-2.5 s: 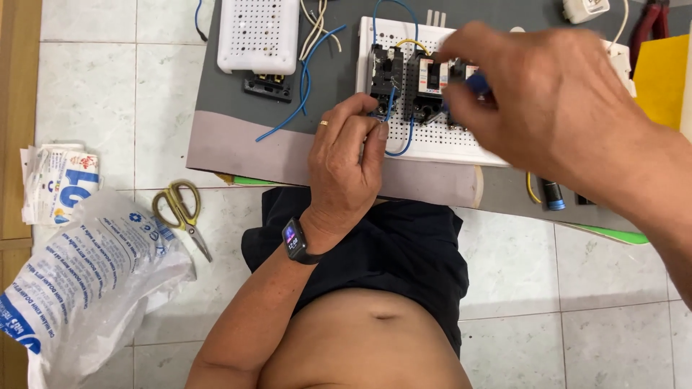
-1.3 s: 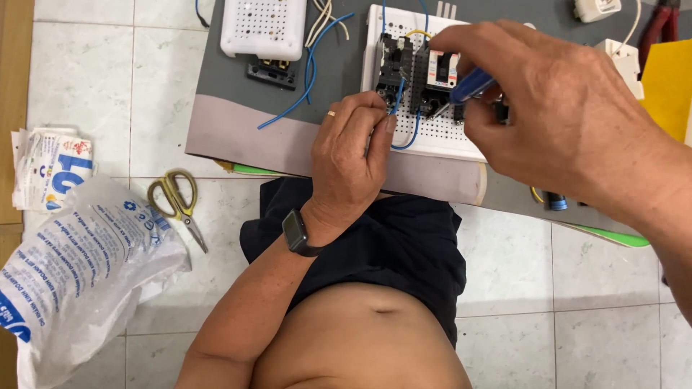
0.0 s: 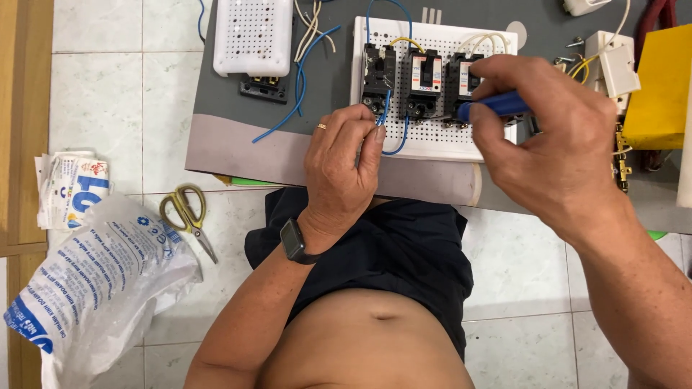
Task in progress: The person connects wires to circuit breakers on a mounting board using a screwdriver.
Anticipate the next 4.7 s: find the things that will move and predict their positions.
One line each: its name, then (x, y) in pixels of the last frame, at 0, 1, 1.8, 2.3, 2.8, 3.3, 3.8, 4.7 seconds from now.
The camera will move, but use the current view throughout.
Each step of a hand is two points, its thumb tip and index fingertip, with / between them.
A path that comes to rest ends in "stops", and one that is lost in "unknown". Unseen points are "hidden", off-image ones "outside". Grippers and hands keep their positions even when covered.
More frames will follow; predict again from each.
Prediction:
blue-handled screwdriver: (481, 108) (477, 116) (480, 157) (487, 159) (489, 169) (478, 126) (465, 131) (466, 137)
short blue jumper wire: (385, 111) (387, 111) (415, 129) (410, 120) (407, 118) (405, 116) (406, 116) hidden
left hand: (381, 129)/(377, 132) (382, 129)/(379, 132) (412, 144)/(405, 151) (415, 139)/(407, 147) (415, 125)/(411, 138) stops
right hand: (487, 106)/(478, 65) (494, 128)/(465, 99) (481, 175)/(484, 160) (491, 178)/(498, 166) (493, 196)/(498, 174) (478, 146)/(484, 132) (467, 151)/(464, 140) (471, 155)/(467, 144)

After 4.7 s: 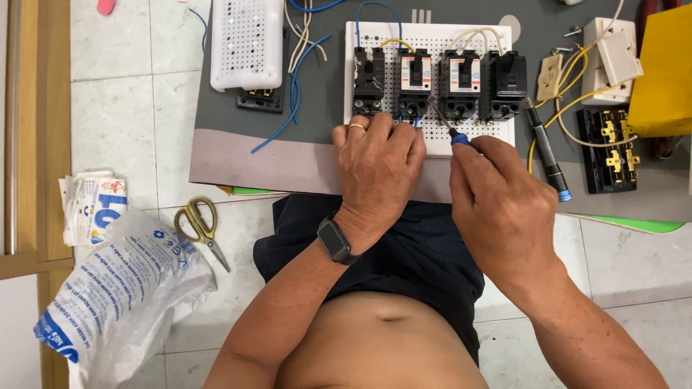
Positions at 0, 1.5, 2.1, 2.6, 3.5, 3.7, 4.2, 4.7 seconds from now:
blue-handled screwdriver: (458, 138) (444, 135) (440, 132) (438, 135) (438, 160) (449, 163) (450, 150) (454, 159)
right hand: (465, 156)/(460, 145) (457, 151)/(455, 140) (461, 147)/(457, 134) (463, 148)/(459, 137) (469, 173)/(464, 159) (481, 174)/(480, 161) (476, 162)/(473, 146) (482, 170)/(478, 158)

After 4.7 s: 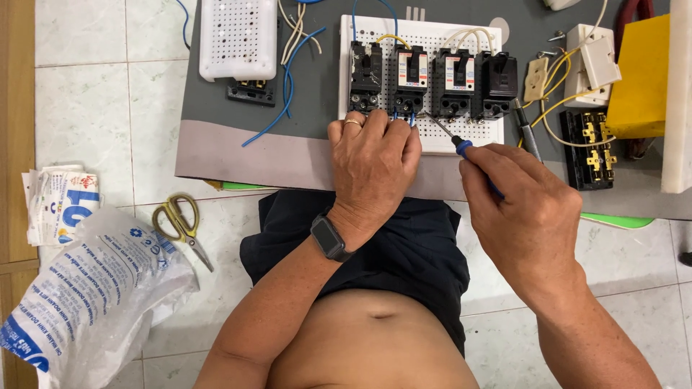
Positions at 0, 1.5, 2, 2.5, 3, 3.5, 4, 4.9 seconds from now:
blue-handled screwdriver: (464, 148) (505, 140) stops
black screwdriver with light blue cap: (527, 134) (593, 144) (479, 129) (479, 127) (485, 115) (475, 119) (462, 88) (433, 69)
right hand: (476, 163)/(474, 151) (615, 161)/(629, 147) (500, 129)/(502, 119) (501, 127)/(507, 118) (509, 113)/(516, 105) (495, 115)/(498, 104) (496, 75)/(464, 29) (427, 15)/(454, 27)

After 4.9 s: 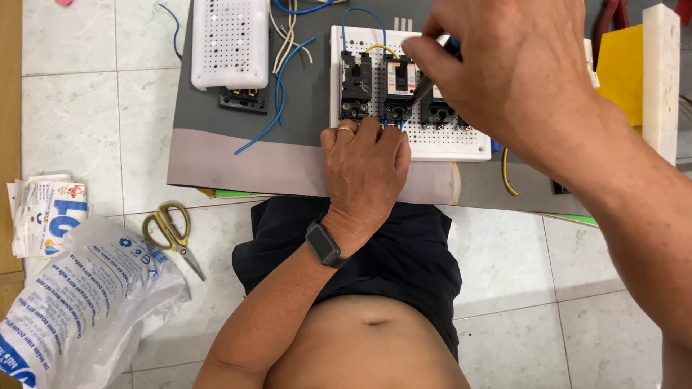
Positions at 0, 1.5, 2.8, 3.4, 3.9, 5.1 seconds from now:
black screwdriver with light blue cap: (428, 80) (416, 90) (425, 85) (424, 77) (428, 73) (435, 68)
right hand: (421, 30)/(446, 41) (432, 69)/(388, 53) (434, 39)/(418, 31) (442, 60)/(392, 25) (432, 58)/(410, 16) (444, 64)/(401, 3)

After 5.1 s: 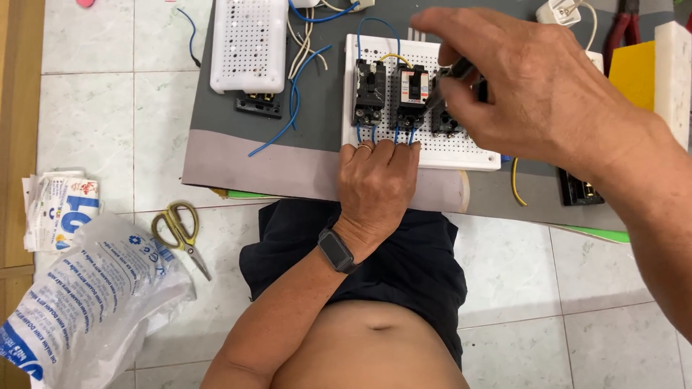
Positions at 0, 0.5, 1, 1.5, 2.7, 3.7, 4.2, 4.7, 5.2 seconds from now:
black screwdriver with light blue cap: (452, 79) (454, 82) (449, 86) (446, 80) (442, 94) (455, 87) (449, 86) (453, 85) (542, 151)
short blue jumper wire: (396, 136) (397, 137) (396, 136) (396, 135) (393, 142) (394, 145) (396, 138) (382, 152) (369, 165)
left hand: (409, 141)/(400, 158) (409, 144)/(401, 161) (408, 143)/(400, 162) (410, 143)/(399, 160) (397, 155)/(391, 155) (395, 160)/(389, 144) (395, 158)/(391, 148) (403, 160)/(395, 146) (376, 174)/(370, 156)
right hand: (461, 76)/(422, 17) (446, 77)/(430, 29) (444, 72)/(428, 34) (436, 58)/(434, 42) (468, 83)/(471, 69) (473, 86)/(482, 63) (469, 69)/(485, 61) (454, 78)/(481, 68) (584, 167)/(575, 165)

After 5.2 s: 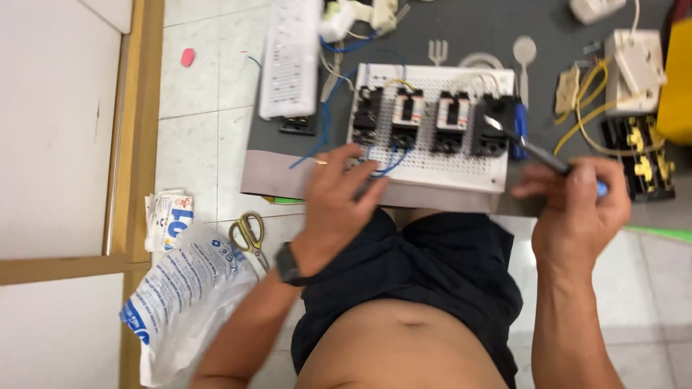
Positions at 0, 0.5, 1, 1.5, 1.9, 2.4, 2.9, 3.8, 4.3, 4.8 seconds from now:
black screwdriver with light blue cap: (543, 156) (556, 169) (530, 137) (472, 127) (481, 108) (472, 141) (441, 139) (476, 136) (468, 135) (465, 139)
blue wire piece: (320, 144) (335, 150) (324, 134) (363, 181) (389, 182) (417, 185) stops
left hand: (382, 180)/(375, 164) (322, 174)/(321, 174) (315, 160)/(325, 125) (361, 188)/(360, 173) (384, 185)/(383, 178) (410, 182)/(412, 179) (412, 185)/(411, 179) (405, 182)/(404, 183) stops
right hand: (584, 169)/(579, 168) (597, 171)/(590, 181) (544, 126)/(580, 107) (472, 114)/(481, 98) (498, 83)/(493, 53) (480, 120)/(481, 103) (419, 153)/(435, 141) (471, 124)/(485, 126) (472, 126)/(480, 119) (467, 128)/(477, 126)

